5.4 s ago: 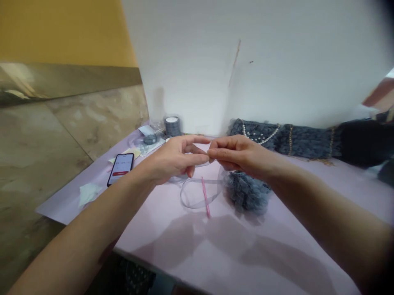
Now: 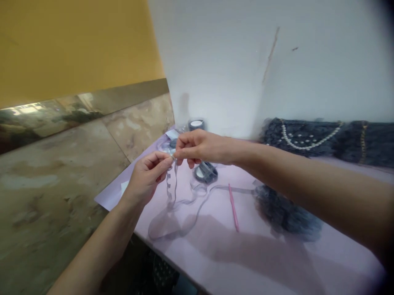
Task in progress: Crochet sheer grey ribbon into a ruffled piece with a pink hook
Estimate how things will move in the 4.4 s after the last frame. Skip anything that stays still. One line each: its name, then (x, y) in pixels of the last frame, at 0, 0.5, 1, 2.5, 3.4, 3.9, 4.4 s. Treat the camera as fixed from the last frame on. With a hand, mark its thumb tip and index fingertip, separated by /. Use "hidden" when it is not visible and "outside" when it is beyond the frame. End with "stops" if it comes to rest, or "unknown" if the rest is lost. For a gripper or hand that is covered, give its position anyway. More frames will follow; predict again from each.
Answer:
sheer grey ribbon: (174, 164) (178, 161) (185, 162) (189, 168) (189, 167) (200, 163) (191, 190)
left hand: (172, 159)/(171, 163) (177, 157)/(175, 159) (180, 160)/(179, 163) (180, 181)/(175, 184) (163, 181)/(162, 179) (149, 172)/(150, 172) (157, 151)/(153, 150)
right hand: (175, 157)/(181, 158) (183, 163)/(183, 163) (194, 168)/(195, 165) (199, 148)/(203, 147) (222, 146)/(229, 146) (250, 146)/(256, 148) (246, 235)/(248, 238)

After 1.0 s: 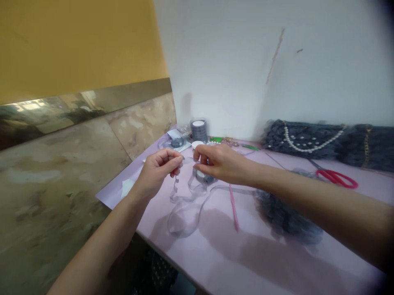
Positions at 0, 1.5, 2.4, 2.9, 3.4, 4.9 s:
sheer grey ribbon: (187, 161) (192, 166) (192, 166) (202, 162) (192, 189) (189, 156)
left hand: (182, 158)/(182, 161) (182, 179)/(177, 182) (165, 179)/(164, 177) (151, 170)/(152, 170) (159, 149)/(155, 148) (187, 134)/(188, 146)
right hand: (196, 167)/(197, 164) (202, 147)/(206, 146) (225, 145)/(232, 145) (253, 146)/(259, 148) (247, 234)/(249, 237) (192, 158)/(185, 157)

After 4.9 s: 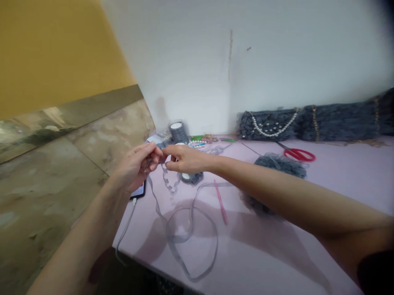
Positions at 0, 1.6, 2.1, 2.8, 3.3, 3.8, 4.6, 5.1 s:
sheer grey ribbon: (164, 164) (174, 139) (172, 136) (224, 115) (215, 127) (208, 134) (205, 130) (187, 118)
right hand: (168, 165)/(161, 166) (215, 124)/(216, 117) (247, 105)/(249, 99) (232, 94)/(229, 103) (212, 117)/(212, 125) (210, 132)/(213, 136) (205, 127)/(208, 133) (196, 139)/(201, 139)

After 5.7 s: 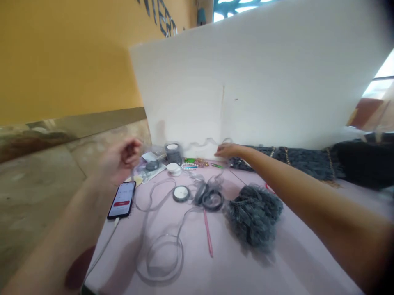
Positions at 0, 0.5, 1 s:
sheer grey ribbon: (175, 148) (169, 158) (168, 153)
left hand: (134, 137)/(139, 143) (170, 144)/(171, 154) (165, 142)/(168, 152)
right hand: (214, 152)/(215, 150) (176, 161)/(170, 157) (174, 161)/(174, 165)

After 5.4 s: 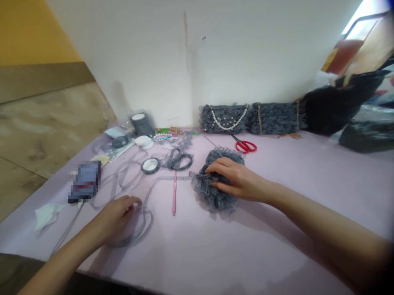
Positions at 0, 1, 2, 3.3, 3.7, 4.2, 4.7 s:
sheer grey ribbon: (132, 205) (122, 176) (125, 192) stops
left hand: (135, 206)/(142, 205) (132, 162)/(131, 152) (205, 186)/(207, 179) (200, 184)/(204, 179) (200, 185)/(203, 180) (190, 173)/(196, 172) (185, 170)/(192, 170)
right hand: (214, 183)/(207, 174) (217, 186)/(209, 178) (214, 186)/(206, 177) (213, 188)/(206, 176) (214, 189)/(206, 177) (226, 177)/(215, 167) (225, 176)/(214, 169)

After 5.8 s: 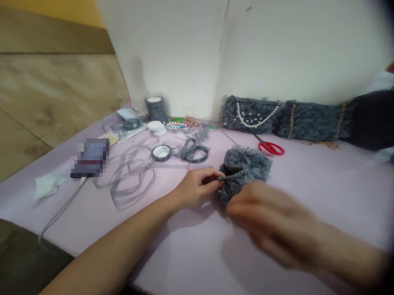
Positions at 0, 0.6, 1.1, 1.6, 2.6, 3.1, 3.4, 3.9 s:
grey ruffled crochet piece: (243, 173) (238, 184) (237, 172) (239, 182) stops
pink crochet hook: (188, 167) (201, 187) (238, 242) (250, 149) (247, 150) (248, 148) (247, 147) (244, 150)
left hand: (224, 183)/(228, 182) (215, 178)/(219, 176) (217, 175)/(218, 173) (218, 172)/(221, 173) (216, 171)/(218, 170) (215, 168)/(220, 167) (215, 167)/(222, 165) (214, 166)/(223, 164)
right hand: (244, 218)/(228, 216) (186, 221)/(183, 219) (237, 237)/(219, 237) (285, 129)/(286, 129) (272, 138)/(276, 135) (272, 133)/(275, 132) (270, 130)/(272, 129) (263, 131)/(266, 132)

